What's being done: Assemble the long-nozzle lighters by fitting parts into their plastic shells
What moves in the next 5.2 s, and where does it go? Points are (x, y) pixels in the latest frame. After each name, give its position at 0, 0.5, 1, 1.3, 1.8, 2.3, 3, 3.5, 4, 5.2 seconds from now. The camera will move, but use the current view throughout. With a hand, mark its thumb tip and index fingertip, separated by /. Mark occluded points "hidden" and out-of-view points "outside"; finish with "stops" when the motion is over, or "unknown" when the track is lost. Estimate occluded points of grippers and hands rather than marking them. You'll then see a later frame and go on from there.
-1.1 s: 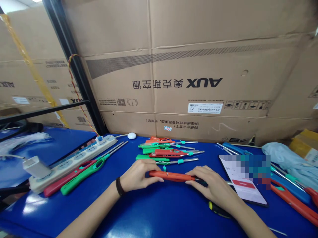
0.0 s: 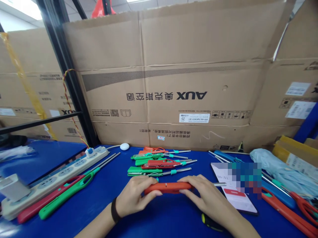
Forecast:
orange-red long-nozzle lighter: (176, 188) (173, 188) (172, 192) (176, 190) (171, 194) (171, 197) (176, 189) (177, 195) (175, 188) (164, 201)
left hand: (159, 191)/(157, 189) (156, 177)/(160, 187) (156, 180)/(164, 187) (164, 201)/(168, 190) (163, 198)/(170, 186) (166, 202)/(171, 194) (164, 196)/(168, 185) (164, 199)/(169, 189) (163, 197)/(162, 183) (161, 188)/(150, 203)
right hand: (184, 191)/(180, 184) (182, 189)/(176, 183) (183, 192)/(175, 191) (184, 190)/(180, 186) (180, 197)/(175, 192) (173, 203)/(169, 196) (185, 191)/(182, 186) (186, 198)/(185, 199) (183, 194)/(182, 191) (175, 210)/(172, 202)

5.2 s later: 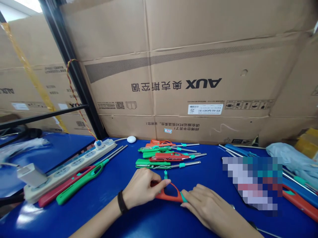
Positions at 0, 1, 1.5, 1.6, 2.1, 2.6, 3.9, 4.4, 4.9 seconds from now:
orange-red long-nozzle lighter: (173, 194) (177, 192) (178, 192) (177, 191) (177, 194) (182, 206) (179, 186) (161, 231) (165, 213)
left hand: (169, 180)/(158, 194) (162, 167)/(160, 173) (165, 178)/(165, 175) (165, 178)/(164, 175) (166, 178)/(165, 176) (166, 177)/(165, 175) (170, 188)/(170, 183) (159, 228)/outside (155, 217)/(149, 221)
right hand: (186, 203)/(181, 195) (190, 198)/(184, 191) (191, 195)/(185, 189) (190, 192)/(185, 188) (196, 187)/(185, 185) (211, 199)/(192, 196) (190, 183)/(184, 180) outside (190, 212)/(180, 206)

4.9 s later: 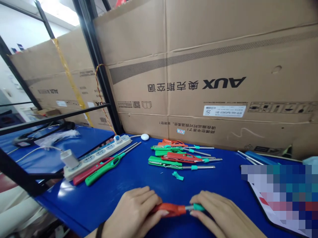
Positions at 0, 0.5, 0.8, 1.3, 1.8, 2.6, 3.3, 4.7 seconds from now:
orange-red long-nozzle lighter: (175, 210) (190, 194) (191, 199) (193, 200) (193, 201) (192, 202) (190, 199) (193, 193)
left hand: (166, 211)/(160, 214) (186, 202)/(187, 204) (187, 208)/(189, 208) (190, 210)/(190, 206) (191, 211)/(190, 206) (171, 209)/(175, 195) (189, 217)/(190, 202) (189, 212)/(190, 208)
right hand: (202, 214)/(191, 207) (200, 198)/(195, 192) (196, 203)/(195, 208) (198, 202)/(198, 209) (197, 203)/(197, 209) (193, 199)/(194, 202) (193, 208)/(189, 205) (191, 197)/(190, 203)

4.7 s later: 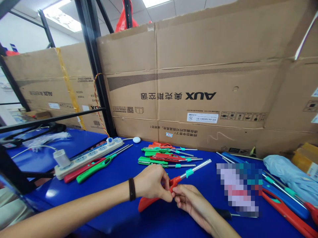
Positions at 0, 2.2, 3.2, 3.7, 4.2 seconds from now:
orange-red long-nozzle lighter: (173, 184) (169, 198) (175, 185) stops
left hand: (168, 199)/(170, 195) (174, 198)/(168, 202) (180, 191)/(179, 192) (174, 185)/(174, 190) (169, 199)/(172, 194)
right hand: (170, 185)/(170, 192) (170, 193)/(169, 198) (178, 179)/(178, 183) (177, 183)/(174, 184) (174, 189)/(173, 190)

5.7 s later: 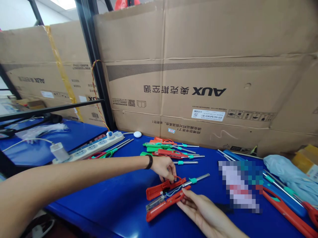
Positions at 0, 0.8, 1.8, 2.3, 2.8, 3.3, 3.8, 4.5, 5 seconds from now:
orange-red long-nozzle lighter: (176, 186) (169, 183) (165, 184) (163, 185) (164, 185) (163, 185) (174, 190) (175, 188) (176, 188)
orange-red shell cover half: (166, 206) (158, 213) stops
lighter fuel tank and nozzle assembly: (171, 194) (164, 197) (162, 196) (161, 177) (161, 183) (160, 184) (173, 187) (173, 185) (174, 184)
left hand: (174, 181)/(175, 182) (145, 201)/(151, 197) (148, 200)/(148, 195) (147, 182)/(147, 179) (146, 188)/(148, 183) (148, 188)/(151, 185) (168, 196)/(170, 186) (169, 186)/(168, 184) (171, 185)/(167, 183)
right hand: (179, 185)/(182, 191) (182, 191)/(178, 187) (176, 195)/(174, 199) (172, 177)/(171, 182) (171, 183)/(168, 186) (170, 182)/(168, 185) (177, 187)/(177, 188) (179, 183)/(179, 186) (180, 181)/(179, 185)

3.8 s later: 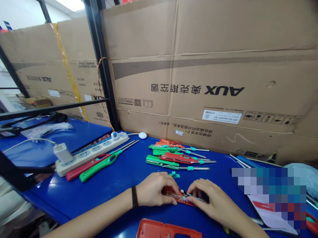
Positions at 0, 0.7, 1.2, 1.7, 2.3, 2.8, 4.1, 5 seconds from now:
orange-red long-nozzle lighter: (185, 200) (186, 198) (187, 197) (187, 197) (188, 197) (187, 196) (188, 194) (187, 192)
left hand: (179, 207)/(181, 196) (180, 195)/(178, 193) (182, 194)/(177, 191) (181, 197)/(178, 194) (178, 207)/(178, 194) (171, 194)/(174, 191) (183, 207)/(187, 190) (184, 207)/(187, 185)
right hand: (189, 197)/(188, 198) (191, 193)/(191, 196) (192, 191)/(191, 194) (192, 191)/(191, 195) (193, 189)/(192, 193) (193, 190)/(191, 193) (194, 189)/(189, 190) (194, 192)/(190, 194)

